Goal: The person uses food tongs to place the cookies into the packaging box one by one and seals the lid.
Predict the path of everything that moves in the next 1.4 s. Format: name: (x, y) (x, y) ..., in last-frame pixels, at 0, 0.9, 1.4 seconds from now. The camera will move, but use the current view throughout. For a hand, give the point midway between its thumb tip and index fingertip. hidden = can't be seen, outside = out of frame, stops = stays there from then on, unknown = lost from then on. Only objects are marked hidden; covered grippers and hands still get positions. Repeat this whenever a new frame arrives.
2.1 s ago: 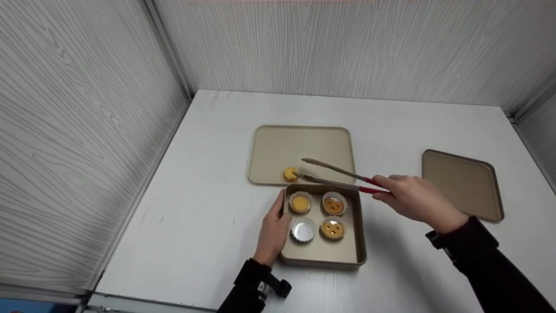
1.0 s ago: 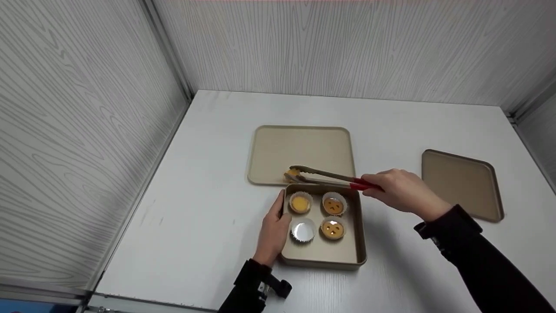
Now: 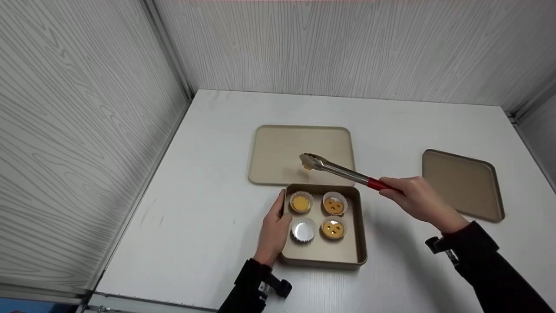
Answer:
metal tongs with red handles: (357, 177) (368, 195) (369, 216)
yellow flower-shaped cookie: (308, 164) (311, 181) (309, 209)
right hand: (376, 187) (392, 205) (396, 221)

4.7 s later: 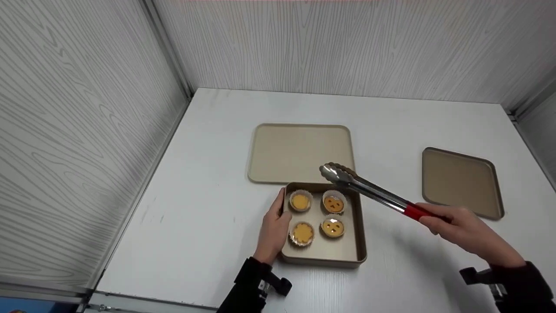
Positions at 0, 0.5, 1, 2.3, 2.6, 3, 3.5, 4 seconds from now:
metal tongs with red handles: (387, 198) (392, 184) (398, 183) (390, 189) (387, 197) (381, 200) stops
right hand: (413, 210) (414, 201) (414, 198) (399, 203) (389, 203) (380, 209) (384, 199) (421, 187)

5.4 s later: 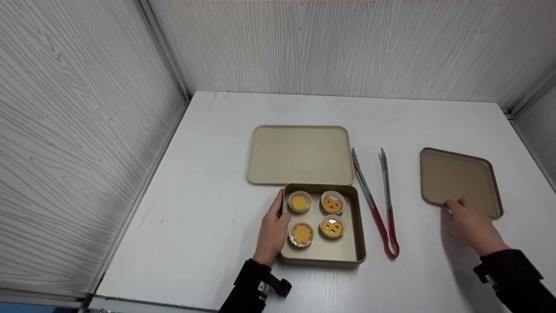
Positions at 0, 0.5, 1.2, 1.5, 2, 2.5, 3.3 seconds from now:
square gold tin lid: (460, 183) (461, 187) (463, 185) (465, 184) (462, 183) (457, 186) (441, 179)
left hand: (282, 195) (281, 195) (281, 195) (281, 196) (281, 196) (281, 196) (285, 176)
right hand: (444, 207) (449, 210) (455, 199) (460, 193) (459, 177) (449, 170) (439, 161)

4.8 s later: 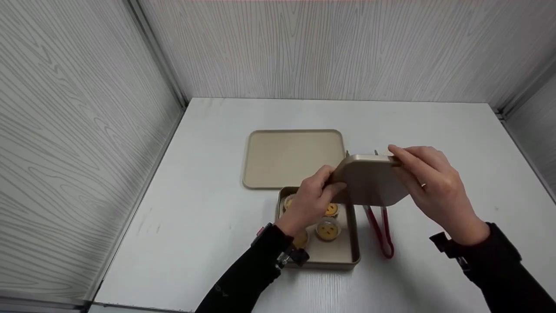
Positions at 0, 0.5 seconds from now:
square gold tin lid: (381, 181) (365, 172)
left hand: (339, 180) (326, 173)
right hand: (390, 155) (406, 147)

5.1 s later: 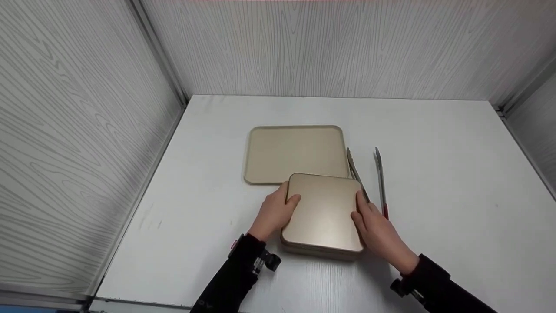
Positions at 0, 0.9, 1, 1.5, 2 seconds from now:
left hand: (290, 183) (301, 182) (311, 188) (315, 197) (315, 198)
right hand: (352, 198) (347, 193) (341, 195) (333, 203) (333, 203)

